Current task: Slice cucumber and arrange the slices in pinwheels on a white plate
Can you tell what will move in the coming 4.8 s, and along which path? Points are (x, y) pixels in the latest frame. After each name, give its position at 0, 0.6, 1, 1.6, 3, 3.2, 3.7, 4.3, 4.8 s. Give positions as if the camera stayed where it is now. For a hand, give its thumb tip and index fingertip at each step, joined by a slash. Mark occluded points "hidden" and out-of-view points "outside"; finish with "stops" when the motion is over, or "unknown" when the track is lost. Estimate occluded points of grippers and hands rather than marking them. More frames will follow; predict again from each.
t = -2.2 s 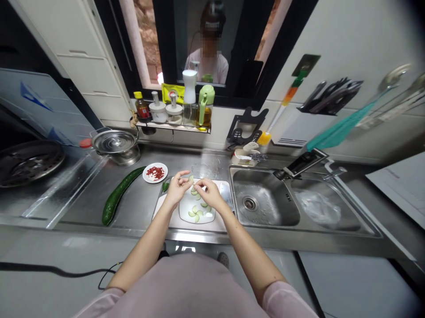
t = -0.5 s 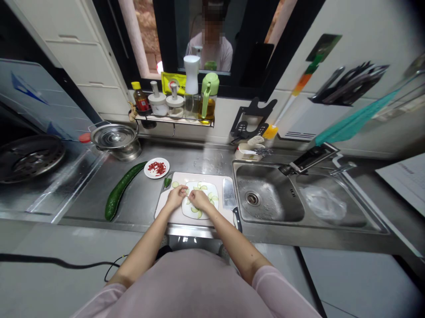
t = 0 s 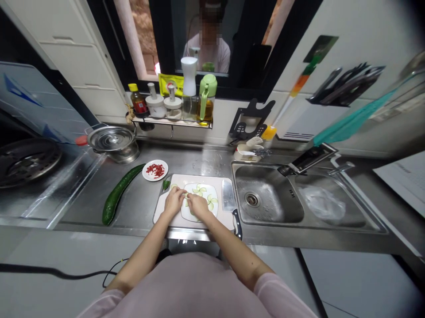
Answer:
pale green cucumber slice: (174, 186) (174, 186) (174, 186) (174, 186) (174, 186) (176, 186) (177, 188) (196, 188) (189, 195)
left hand: (184, 195)/(187, 192) (185, 196)/(187, 193) (185, 196)/(188, 193) (186, 196)/(188, 193) (175, 188)/(173, 186) (174, 187)/(174, 184) (176, 187)/(177, 185) (195, 191)/(193, 187) (187, 197)/(185, 195)
right hand: (189, 200)/(188, 198) (189, 203)/(188, 201) (189, 204)/(188, 201) (188, 204)/(189, 201) (217, 213)/(214, 213) (215, 213)/(212, 213) (221, 204)/(218, 205) (200, 193)/(198, 188) (190, 197)/(189, 198)

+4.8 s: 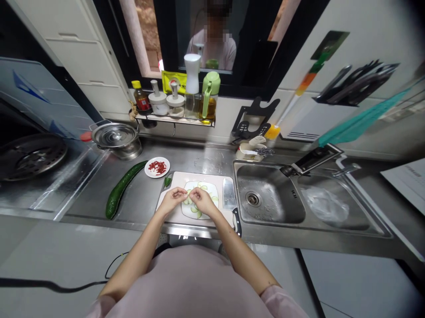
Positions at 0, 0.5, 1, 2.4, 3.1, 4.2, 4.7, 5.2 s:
left hand: (188, 194)/(186, 193) (172, 202)/(175, 197) (175, 203)/(176, 197) (190, 192)/(188, 195) (188, 195)/(185, 188) (183, 197)/(184, 194) (183, 196)/(184, 194) (187, 195)/(186, 196)

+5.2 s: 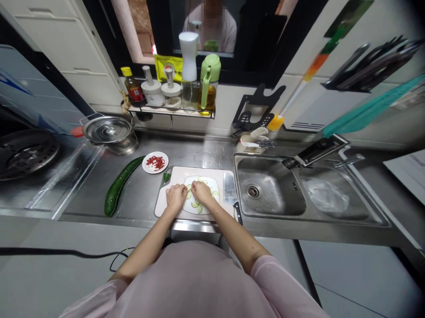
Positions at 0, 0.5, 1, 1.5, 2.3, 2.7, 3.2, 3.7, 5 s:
left hand: (187, 190)/(186, 191) (187, 191)/(186, 192) (187, 191)/(186, 191) (187, 191)/(187, 192) (172, 185)/(173, 182) (172, 184)/(172, 182) (165, 177)/(166, 175) (153, 165)/(153, 162) (158, 158)/(156, 158)
right hand: (193, 187)/(193, 187) (193, 188)/(192, 189) (195, 192)/(193, 192) (194, 191)/(193, 192) (223, 185)/(219, 183) (230, 195)/(227, 192) (229, 197)/(227, 194) (228, 196)/(227, 194) (220, 186)/(218, 185)

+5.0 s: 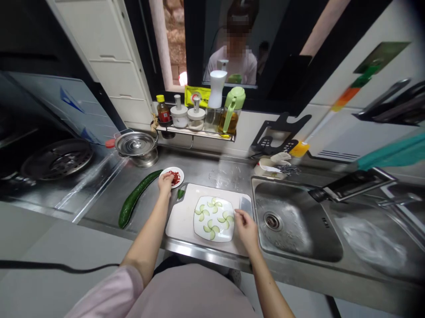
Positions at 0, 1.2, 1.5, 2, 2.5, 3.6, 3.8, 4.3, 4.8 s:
small red chili piece: (173, 176) (217, 196) (215, 201) stops
left hand: (174, 175)/(172, 174) (214, 195)/(216, 189) (211, 201)/(211, 199) stops
right hand: (236, 213)/(234, 211) (223, 199)/(221, 200) (219, 202)/(218, 204) (217, 203)/(216, 204) (217, 203)/(215, 203) (217, 203)/(215, 204) (216, 204)/(213, 202) (216, 207)/(213, 206) (219, 207)/(214, 204)

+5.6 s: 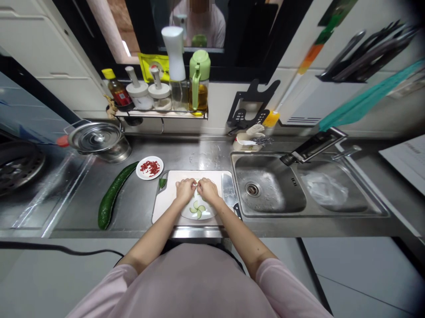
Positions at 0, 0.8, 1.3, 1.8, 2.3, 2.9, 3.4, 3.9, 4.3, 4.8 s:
small red chili piece: hidden hidden hidden hidden hidden (146, 169) (145, 169) (143, 168) (157, 166) (204, 190)
left hand: (195, 185)/(196, 184) (195, 185)/(196, 184) (181, 175)/(181, 173) (140, 171)/(143, 169) (150, 171)/(150, 171) (147, 169)/(148, 168) (147, 167)/(148, 167) (145, 164)/(145, 166) (158, 162)/(158, 161) (205, 190)/(205, 190)
right hand: (199, 186)/(198, 186) (201, 185)/(200, 185) (212, 182)/(208, 180) (218, 192)/(216, 191) (219, 194)/(218, 193) (220, 195)/(218, 194) (219, 197)/(218, 196) (220, 199)/(218, 198) (212, 191)/(209, 189) (206, 192)/(206, 193)

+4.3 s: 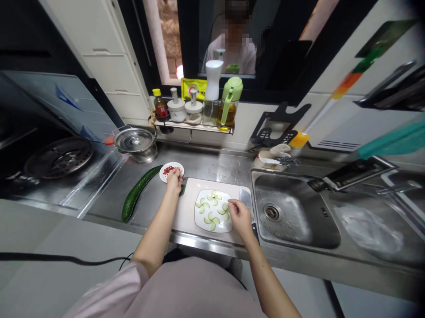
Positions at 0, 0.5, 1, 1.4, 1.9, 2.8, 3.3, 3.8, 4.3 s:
small red chili piece: (179, 171) (223, 202) (219, 198) (225, 206) (227, 208) (227, 209) stops
left hand: (180, 168)/(181, 167) (224, 201)/(223, 201) (219, 198)/(219, 197) (220, 207)/(222, 206) (223, 209)/(225, 208) (223, 210)/(225, 209) (218, 204)/(220, 203) (188, 183)/(187, 180) (179, 183)/(179, 182)
right hand: (230, 204)/(227, 202) (224, 203)/(224, 205) (238, 208)/(236, 210) (229, 213)/(228, 214) (227, 211)/(227, 211) (228, 211)/(227, 211) (236, 208)/(234, 209) (242, 209)/(240, 209) (241, 207)/(240, 207)

